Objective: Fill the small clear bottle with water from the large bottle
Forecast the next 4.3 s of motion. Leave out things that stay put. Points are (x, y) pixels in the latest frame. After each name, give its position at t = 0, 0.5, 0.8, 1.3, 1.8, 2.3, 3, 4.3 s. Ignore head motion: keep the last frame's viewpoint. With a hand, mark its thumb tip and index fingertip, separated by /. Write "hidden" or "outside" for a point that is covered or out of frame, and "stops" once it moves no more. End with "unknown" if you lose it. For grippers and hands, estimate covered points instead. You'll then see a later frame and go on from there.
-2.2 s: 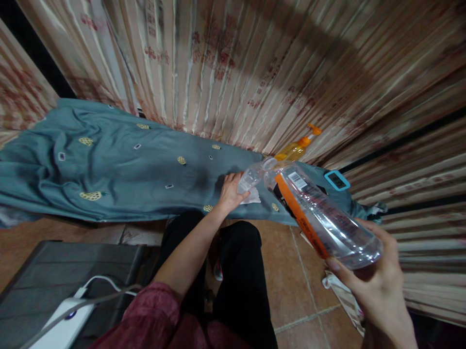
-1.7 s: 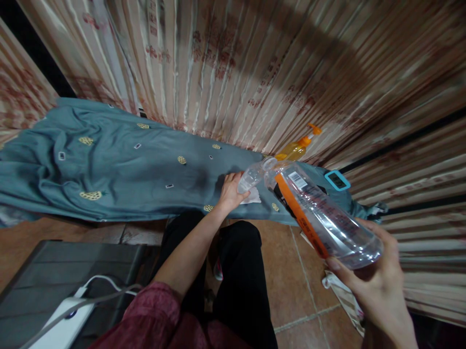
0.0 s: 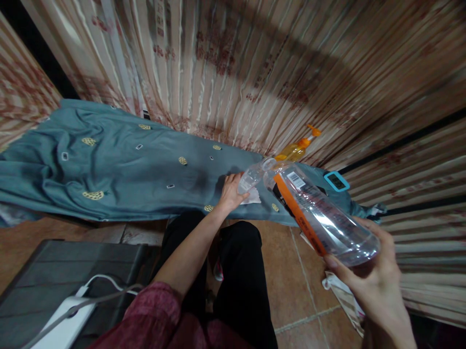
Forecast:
left hand: (247, 193)/(245, 175) (247, 193)/(245, 174) (247, 194)/(246, 174) (248, 194)/(245, 175) (248, 194)/(245, 175) (247, 194)/(245, 173) (248, 194)/(246, 174) (243, 179)/(250, 175)

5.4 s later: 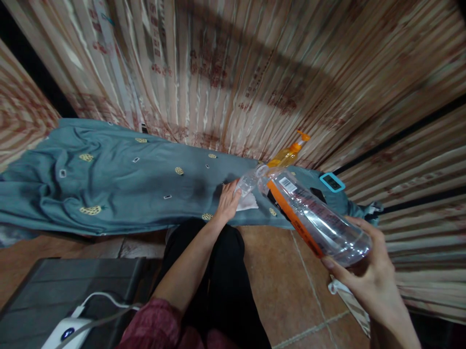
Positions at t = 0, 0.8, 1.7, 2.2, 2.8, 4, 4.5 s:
left hand: (239, 188)/(243, 180) (246, 201)/(241, 180) stops

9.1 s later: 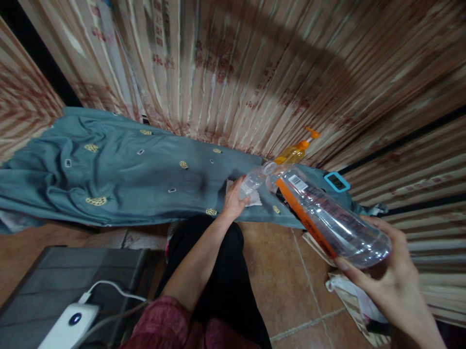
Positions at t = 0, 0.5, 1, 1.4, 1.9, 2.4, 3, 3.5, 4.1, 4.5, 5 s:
left hand: (247, 198)/(246, 175) (248, 197)/(246, 175) (248, 197)/(246, 175) (247, 198)/(246, 176) (247, 198)/(246, 176) (248, 197)/(245, 176) (254, 197)/(247, 176) (251, 188)/(248, 177) stops

